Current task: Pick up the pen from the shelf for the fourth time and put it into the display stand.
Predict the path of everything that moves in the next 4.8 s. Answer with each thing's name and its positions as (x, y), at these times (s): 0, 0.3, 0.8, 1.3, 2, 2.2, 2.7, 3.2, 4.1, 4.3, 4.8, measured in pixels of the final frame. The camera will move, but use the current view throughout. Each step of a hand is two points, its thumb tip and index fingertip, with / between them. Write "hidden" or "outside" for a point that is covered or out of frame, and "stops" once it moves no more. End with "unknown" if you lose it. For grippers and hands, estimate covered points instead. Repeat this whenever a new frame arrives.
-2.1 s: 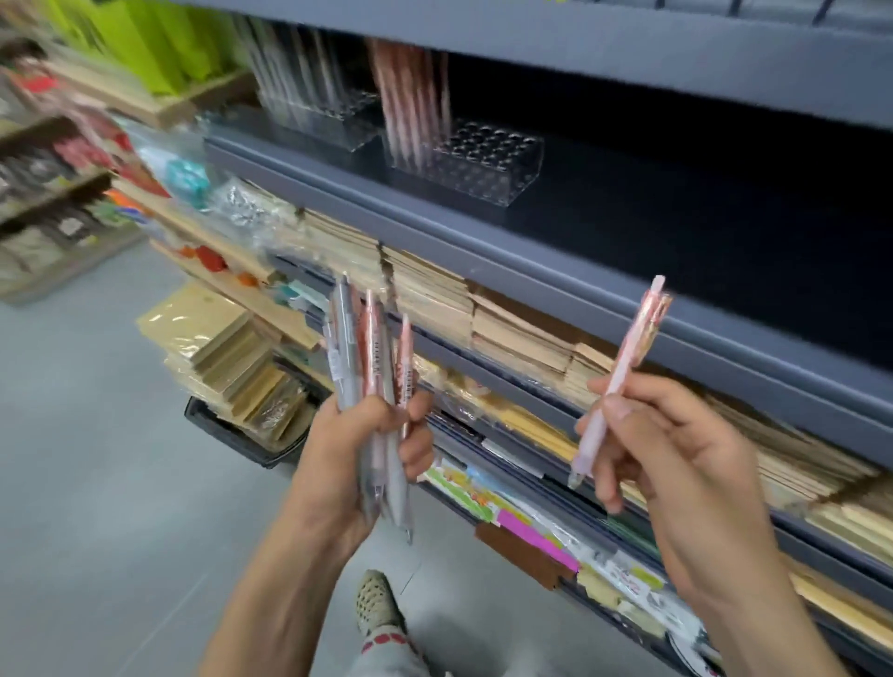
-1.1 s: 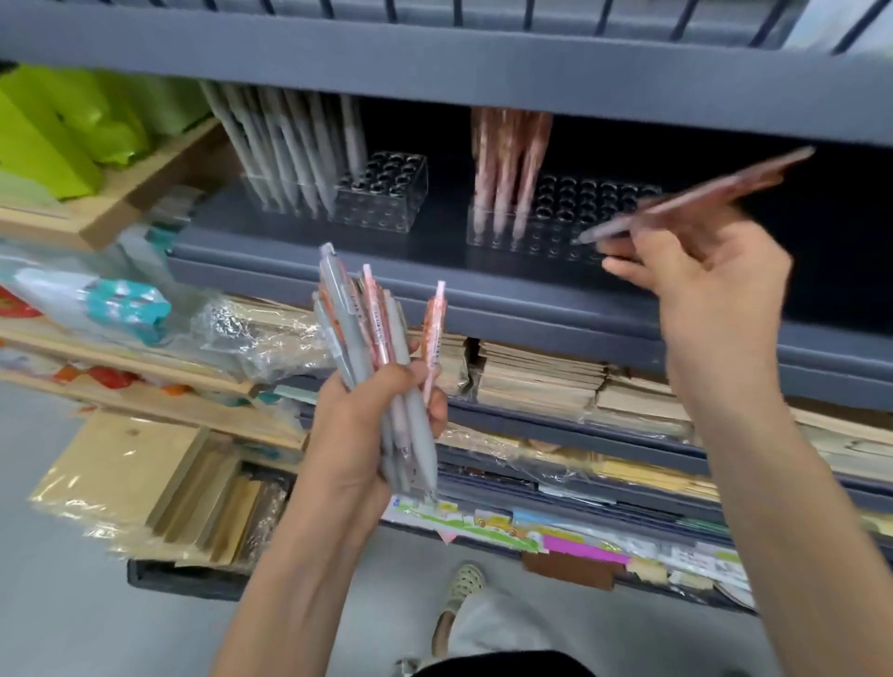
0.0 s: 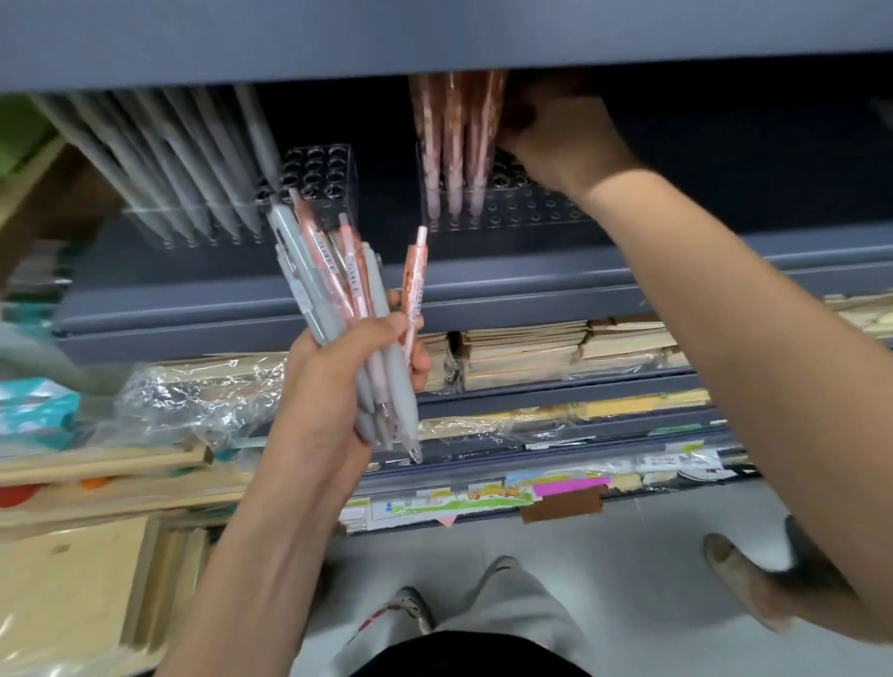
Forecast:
bunch of gray and pink pens: (357, 324) (385, 318) (455, 335) (451, 325) (413, 338) (411, 342) (410, 344) (447, 332) (200, 354) (162, 348) (135, 351)
pink pen: (413, 300) (444, 300) (553, 262) (573, 175) (499, 122) (495, 133) hidden hidden hidden hidden hidden
gray pen: hidden hidden hidden hidden (459, 368) (464, 366) (474, 363) (516, 349) (346, 164) (317, 134) (263, 129)
gray pen: hidden hidden hidden hidden hidden hidden (441, 304) (489, 291) (227, 330) (189, 326) (163, 332)
left hand: (407, 320)/(401, 303) (441, 318)/(431, 301) (505, 341)/(488, 323) (503, 327)/(494, 311) (466, 337)/(461, 331) (480, 342)/(465, 337) (478, 338)/(469, 331) (522, 336)/(489, 327) (242, 325)/(257, 343) (201, 326)/(226, 336) (169, 329)/(185, 338)
right hand: (492, 120)/(496, 116) (507, 190)/(505, 219) (579, 193)/(567, 204) (556, 208)/(551, 203) (519, 118)/(509, 119) (502, 111)/(511, 117) (517, 125)/(518, 121) (518, 269)/(516, 283) (343, 162)/(344, 157) (319, 155)/(310, 134) (254, 135)/(276, 155)

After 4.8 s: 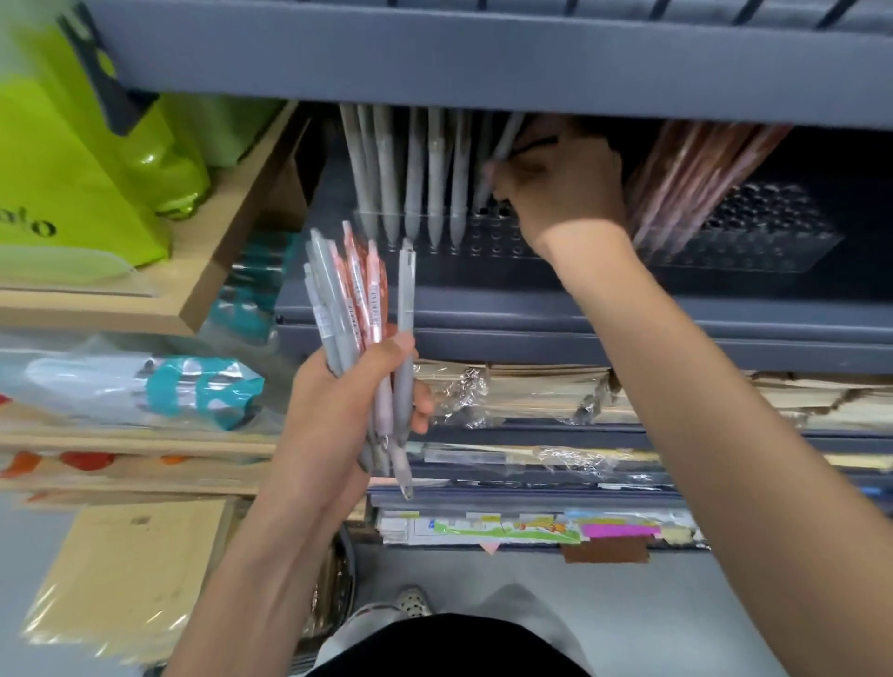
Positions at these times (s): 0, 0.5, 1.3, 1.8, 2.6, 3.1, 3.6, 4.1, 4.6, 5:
bunch of gray and pink pens: (366, 349) (353, 350) (365, 347) (378, 351) (361, 336) (362, 329) (379, 334) (487, 336) (603, 337) (635, 354)
gray pen: (502, 151) (486, 159) (481, 163) (481, 163) hidden hidden hidden hidden hidden hidden
gray pen: (405, 335) (408, 338) (429, 346) (482, 281) (492, 173) (485, 180) (478, 175) hidden hidden hidden
pink pen: (375, 324) (372, 327) (389, 333) (404, 333) (397, 326) (398, 319) (419, 326) (579, 289) (888, 183) (746, 174)
pink pen: hidden hidden hidden hidden (370, 284) (373, 275) (396, 282) (517, 296) (623, 299) (670, 318)
pink pen: hidden hidden hidden hidden hidden hidden (374, 296) (493, 305) (602, 304) (645, 325)
left hand: (406, 333)/(403, 342) (410, 342)/(405, 343) (421, 344)/(421, 340) (442, 337)/(439, 342) (400, 311)/(402, 335) (401, 305)/(410, 325) (422, 313)/(427, 331) (540, 335)/(547, 342) (626, 313)/(658, 332) (681, 339)/(690, 342)
right hand: (488, 155)/(498, 175) (483, 163)/(495, 161) (439, 286)/(446, 299) (491, 264)/(481, 261) (498, 143)/(512, 145) (483, 166)/(497, 169) (460, 224)/(469, 263) (580, 276)/(572, 273) (850, 212)/(859, 187) (757, 166)/(750, 166)

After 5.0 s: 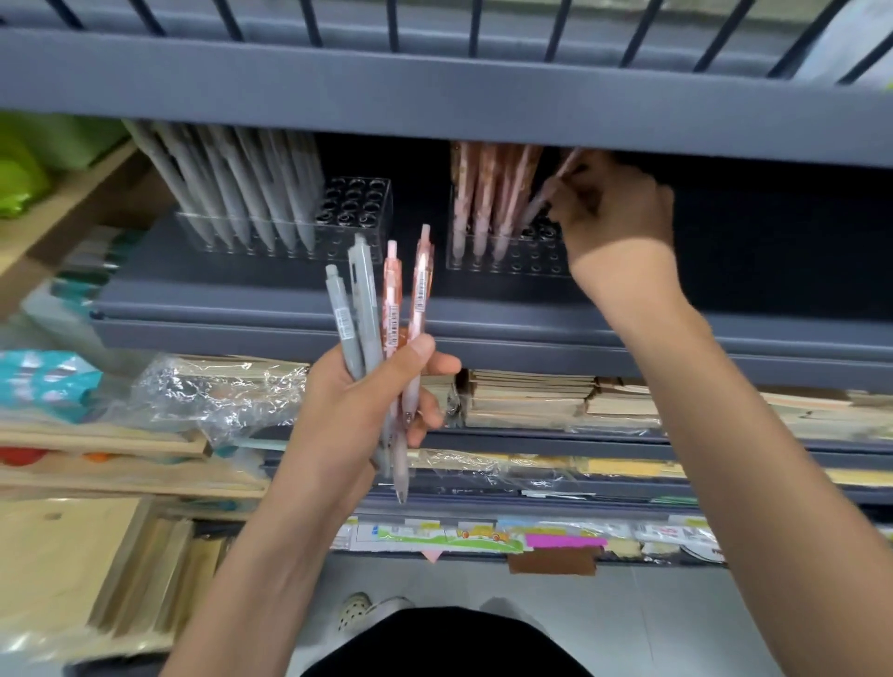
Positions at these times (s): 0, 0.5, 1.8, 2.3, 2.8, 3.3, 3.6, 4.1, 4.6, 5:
bunch of gray and pink pens: (381, 352) (376, 370) (391, 378) (347, 374) (308, 367) (270, 358) (232, 360) (243, 365) (365, 352) (442, 345)
pink pen: (553, 186) (530, 205) hidden hidden hidden hidden hidden hidden hidden hidden
pink pen: (417, 318) (417, 336) (608, 208) (535, 202) (535, 211) hidden hidden hidden hidden hidden
pink pen: hidden hidden (411, 451) (374, 426) (330, 420) (284, 414) (241, 415) (322, 335) (450, 313) (678, 202)
pink pen: (392, 324) (389, 341) (400, 350) (361, 349) (326, 343) (288, 339) (253, 332) (259, 357) (381, 346) (464, 325)
gray pen: hidden hidden hidden hidden hidden hidden hidden (244, 349) (364, 335) (446, 318)
left hand: (431, 338)/(436, 341) (425, 355)/(425, 366) (425, 352)/(424, 343) (393, 352)/(399, 364) (356, 349)/(360, 367) (311, 351)/(319, 368) (272, 366)/(296, 371) (273, 373)/(307, 386) (400, 360)/(414, 384) (472, 311)/(469, 344)
right hand: (555, 177)/(560, 178) (540, 187)/(543, 190) (615, 221)/(623, 197) (548, 191)/(553, 174) (546, 198)/(550, 184) (357, 275)/(360, 294) (279, 338)/(278, 337) (367, 248)/(363, 265) (453, 309)/(442, 293) (667, 203)/(658, 201)

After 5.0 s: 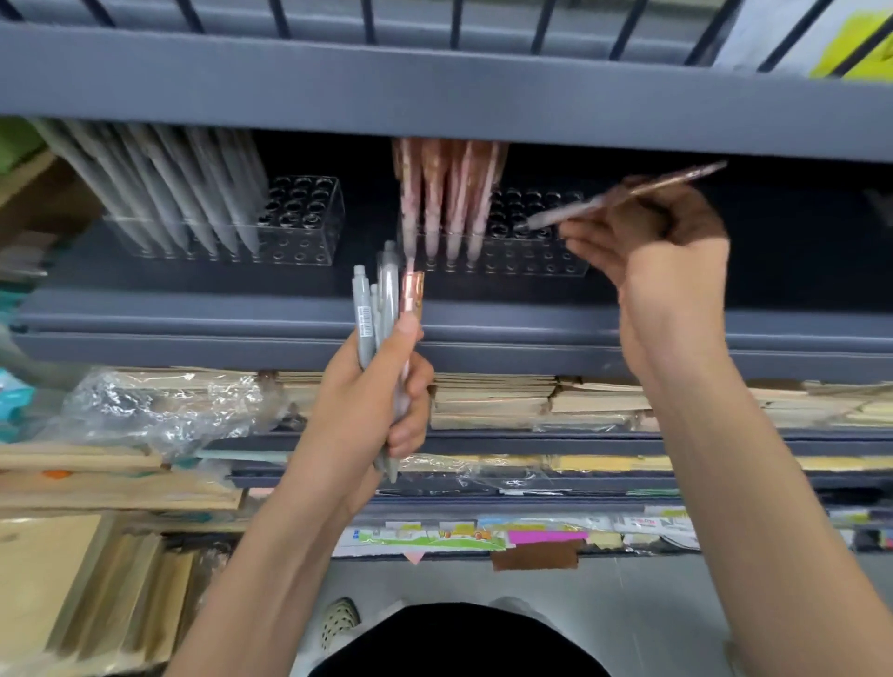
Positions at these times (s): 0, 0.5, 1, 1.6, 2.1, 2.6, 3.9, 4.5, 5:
bunch of gray and pink pens: (386, 349) (396, 379) (365, 371) (368, 346) (358, 328) (353, 347) (216, 363) (93, 376) (110, 371)
pink pen: (625, 197) (511, 169) hidden hidden hidden hidden hidden hidden hidden
pink pen: (409, 328) (426, 360) (408, 357) (420, 346) (576, 188) (508, 183) hidden hidden hidden
gray pen: (389, 321) (408, 359) (377, 345) (391, 321) (376, 309) (388, 334) (328, 275) (294, 150) hidden
gray pen: hidden hidden (355, 369) (368, 342) (355, 328) (350, 344) (226, 365) (113, 383) (128, 371)
gray pen: hidden hidden (333, 356) (352, 325) (341, 313) (334, 326) (203, 346) (72, 355) (87, 350)
left hand: (414, 314)/(418, 347) (417, 360)/(439, 366) (401, 351)/(405, 359) (415, 335)/(421, 348) (380, 303)/(410, 309) (380, 319)/(396, 337) (270, 334)/(294, 357) (102, 335)/(156, 346) (119, 344)/(149, 347)
right hand: (613, 197)/(606, 196) (536, 161)/(511, 173) (506, 158)/(510, 146) (446, 287)/(441, 290) (643, 183)/(643, 164) (546, 145)/(528, 158) (315, 285)/(309, 279) (290, 157)/(300, 162) (289, 146)/(307, 118)

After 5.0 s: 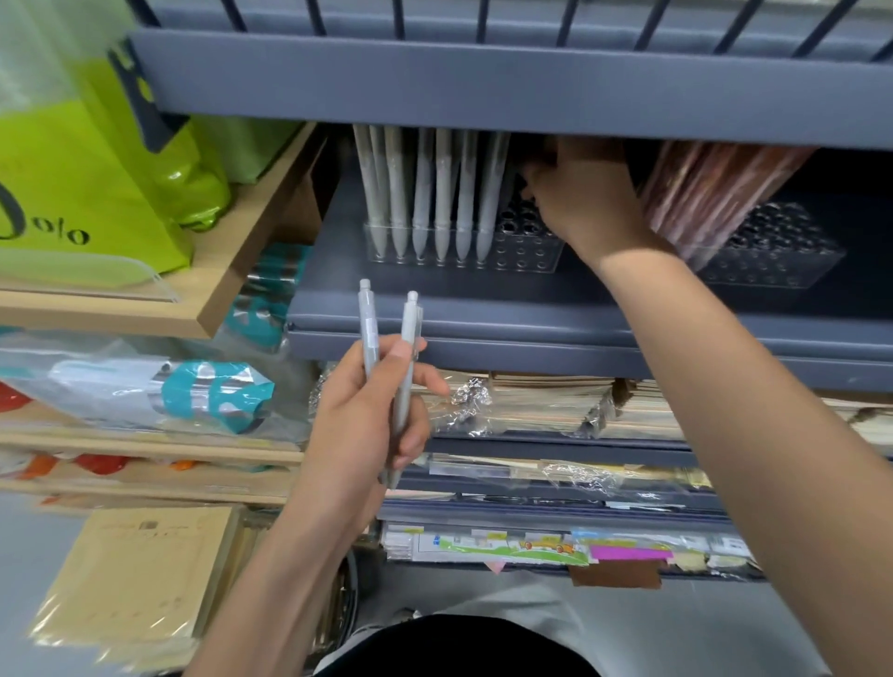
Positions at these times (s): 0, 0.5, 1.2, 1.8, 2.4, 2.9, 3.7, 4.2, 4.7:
bunch of gray and pink pens: (389, 370) (412, 356) hidden hidden hidden hidden hidden hidden hidden
gray pen: (405, 370) (429, 356) (534, 246) (521, 176) hidden hidden hidden hidden hidden
gray pen: (371, 349) (397, 336) (435, 318) (422, 331) (428, 331) (504, 271) (512, 188) (510, 187) hidden
left hand: (399, 344)/(420, 348) (425, 333)/(427, 358) (442, 321)/(472, 340) (420, 331)/(428, 341) (416, 345)/(432, 322) (415, 330)/(431, 306) (416, 348)/(411, 299) (416, 346)/(414, 298) (428, 348)/(448, 320)
right hand: (527, 159)/(533, 132) (517, 217)/(510, 228) (536, 244)/(529, 253) (541, 149)/(540, 164) (560, 175)/(545, 170) (542, 232)/(530, 240) (521, 165)/(526, 163) (522, 164)/(522, 166) (648, 272)/(627, 252)

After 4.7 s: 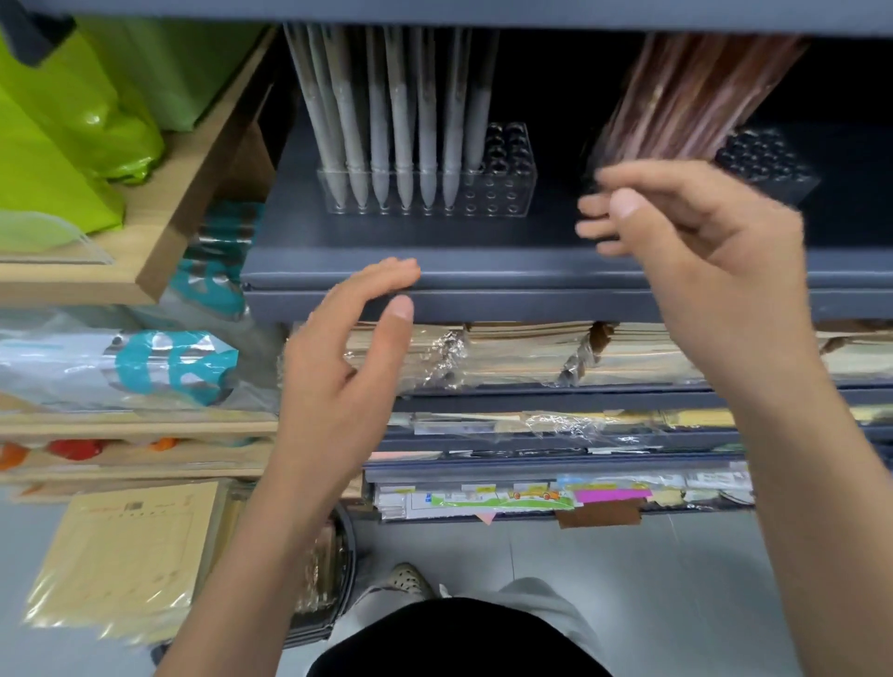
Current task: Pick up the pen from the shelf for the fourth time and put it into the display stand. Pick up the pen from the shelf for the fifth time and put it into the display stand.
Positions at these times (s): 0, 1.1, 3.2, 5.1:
left hand: (393, 297)/(413, 266) (610, 616)/(620, 634) unknown
right hand: (621, 199)/(598, 180) outside outside outside

